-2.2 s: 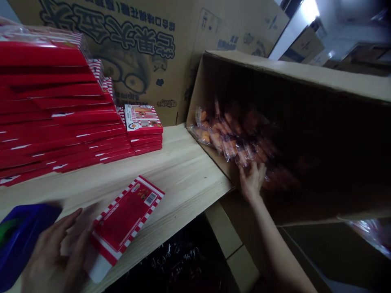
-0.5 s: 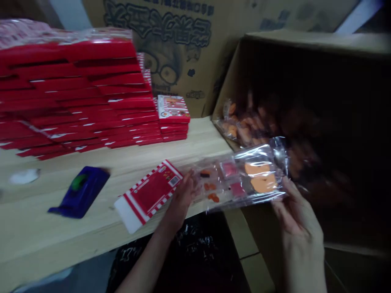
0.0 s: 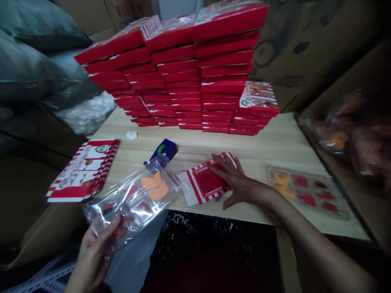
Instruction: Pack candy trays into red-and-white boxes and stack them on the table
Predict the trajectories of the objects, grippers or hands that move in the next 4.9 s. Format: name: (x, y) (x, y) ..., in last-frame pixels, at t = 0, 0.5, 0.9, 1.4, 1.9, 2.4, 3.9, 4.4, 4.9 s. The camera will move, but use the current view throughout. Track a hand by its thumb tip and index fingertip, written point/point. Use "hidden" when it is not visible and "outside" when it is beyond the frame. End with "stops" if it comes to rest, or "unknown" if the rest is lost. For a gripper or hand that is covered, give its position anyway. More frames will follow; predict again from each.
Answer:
red-and-white candy box: (209, 179) (214, 184) (217, 187) (219, 184) (218, 188) (218, 192) (216, 191) (217, 195) (218, 195)
clear wrapped candy tray: (133, 203) (157, 212) (163, 206) (163, 200) (159, 198) (167, 196) (164, 192) (164, 202) (171, 200)
left hand: (130, 219)/(120, 205) (146, 218)/(143, 207) (155, 213)/(157, 207) (153, 204)/(151, 195) (150, 196)/(150, 185) (159, 192)/(156, 183) (153, 196)/(146, 188) (158, 204)/(159, 201) unknown
right hand: (223, 204)/(208, 165) (215, 204)/(199, 169) (218, 207)/(200, 171) (217, 202)/(205, 169) (222, 208)/(204, 174) (216, 212)/(201, 176) (208, 210)/(203, 178) (213, 215)/(202, 182) (212, 214)/(203, 181)

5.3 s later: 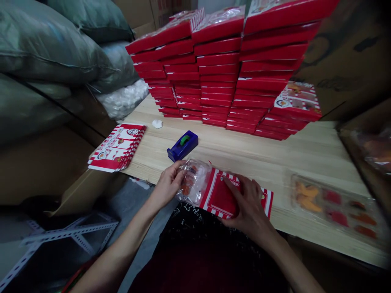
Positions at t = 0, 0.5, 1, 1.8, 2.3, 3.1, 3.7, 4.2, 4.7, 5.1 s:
red-and-white candy box: (235, 198) (223, 206) (226, 188) (229, 235) (232, 232) (232, 237) (234, 240) (237, 241) (237, 245) (237, 242)
clear wrapped candy tray: (199, 183) (213, 176) (227, 168) hidden hidden hidden hidden hidden hidden hidden
left hand: (192, 171)/(195, 166) (213, 190)/(219, 195) (216, 190)/(209, 168) (221, 211)/(229, 205) (219, 201)/(227, 201) (217, 200)/(217, 196) (224, 199)/(220, 186) (223, 204)/(230, 202) (235, 212)/(243, 208) (236, 205)/(245, 206)
right hand: (221, 212)/(224, 177) (212, 219)/(222, 184) (217, 207)/(256, 182) (243, 218)/(235, 209) (246, 216)/(239, 208) (251, 217)/(251, 211) (259, 210)/(258, 201) (258, 216)/(248, 207) (248, 216)/(240, 204) (249, 209)/(240, 202)

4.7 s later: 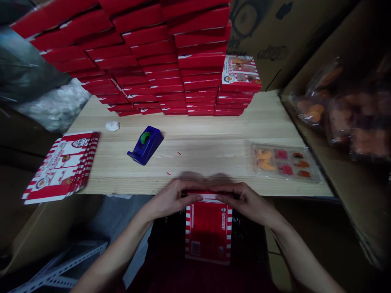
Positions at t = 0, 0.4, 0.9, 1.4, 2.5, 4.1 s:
red-and-white candy box: (208, 229) (209, 224) (206, 226) (207, 225) (204, 229) (214, 159)
left hand: (204, 198)/(211, 191) (205, 191)/(213, 188) (200, 192)/(202, 200) (192, 202)/(207, 196) (191, 204)/(203, 198) (127, 159)/(128, 159)
right hand: (215, 198)/(207, 189) (215, 191)/(207, 187) (216, 191)/(208, 188) (227, 208)/(213, 195) (221, 210)/(209, 198) (238, 169)/(232, 159)

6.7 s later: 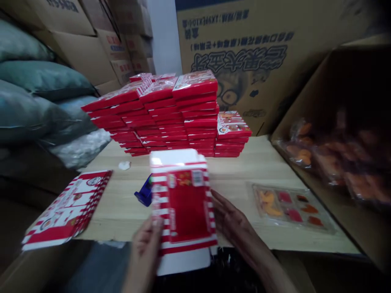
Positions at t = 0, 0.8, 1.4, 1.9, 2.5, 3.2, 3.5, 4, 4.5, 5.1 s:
red-and-white candy box: (182, 210) (211, 256) (216, 258) (208, 247) (200, 269) (205, 260) (201, 276) (204, 273) (204, 282) (207, 283)
left hand: (172, 222)/(175, 212) (193, 234)/(193, 218) (210, 266)/(210, 238) (192, 252)/(200, 244) (181, 225)/(180, 214) (184, 220)/(184, 212) (185, 231)/(186, 232) (185, 219)/(187, 223) (187, 228)/(185, 233) (192, 232)/(195, 220)
right hand: (224, 211)/(214, 192) (218, 264)/(212, 242) (219, 257)/(216, 239) (229, 259)/(219, 227) (218, 266)/(210, 240) (228, 232)/(222, 211) (220, 241)/(215, 231) (221, 222)/(219, 221) (221, 232)/(224, 237) (224, 234)/(220, 229)

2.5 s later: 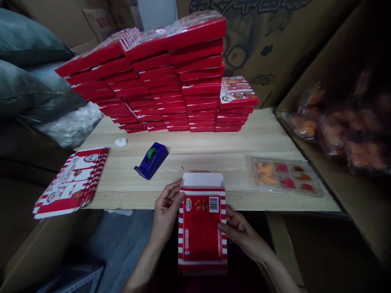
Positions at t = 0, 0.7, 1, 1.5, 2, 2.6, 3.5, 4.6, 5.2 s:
red-and-white candy box: (202, 225) (207, 219) (203, 231) (207, 229) (207, 236) (210, 238) (212, 243) (213, 246) (213, 250)
left hand: (184, 192)/(183, 183) (187, 187)/(186, 181) (188, 197)/(189, 198) (187, 187)/(189, 191) (189, 194)/(187, 199) (194, 198)/(197, 188) (199, 204)/(206, 200) (205, 206)/(213, 204) (206, 208)/(213, 208)
right hand: (218, 223)/(211, 204) (229, 196)/(224, 178) (221, 204)/(215, 197) (222, 188)/(220, 188) (222, 197)/(225, 202) (225, 198)/(221, 194) (222, 205)/(213, 196) (225, 207)/(215, 203) (228, 214)/(217, 202)

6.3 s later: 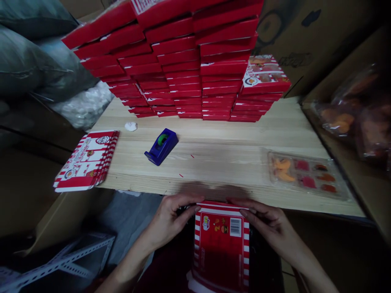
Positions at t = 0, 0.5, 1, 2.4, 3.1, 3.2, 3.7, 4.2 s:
red-and-white candy box: (221, 246) (224, 242) (225, 224) (245, 168) (249, 179) (249, 195) (224, 182) (211, 162)
left hand: (199, 207)/(205, 198) (204, 202)/(205, 199) (151, 151)/(148, 150) (192, 168)/(190, 165) (238, 167)/(219, 135) (239, 172)/(253, 157) (212, 174)/(216, 169) (202, 152)/(199, 148)
right hand: (241, 210)/(232, 199) (239, 208)/(231, 199) (247, 197)/(239, 189) (264, 187)/(265, 174) (277, 192)/(271, 179) (278, 192)/(272, 182) (266, 166)/(267, 151) (245, 165)/(253, 149)

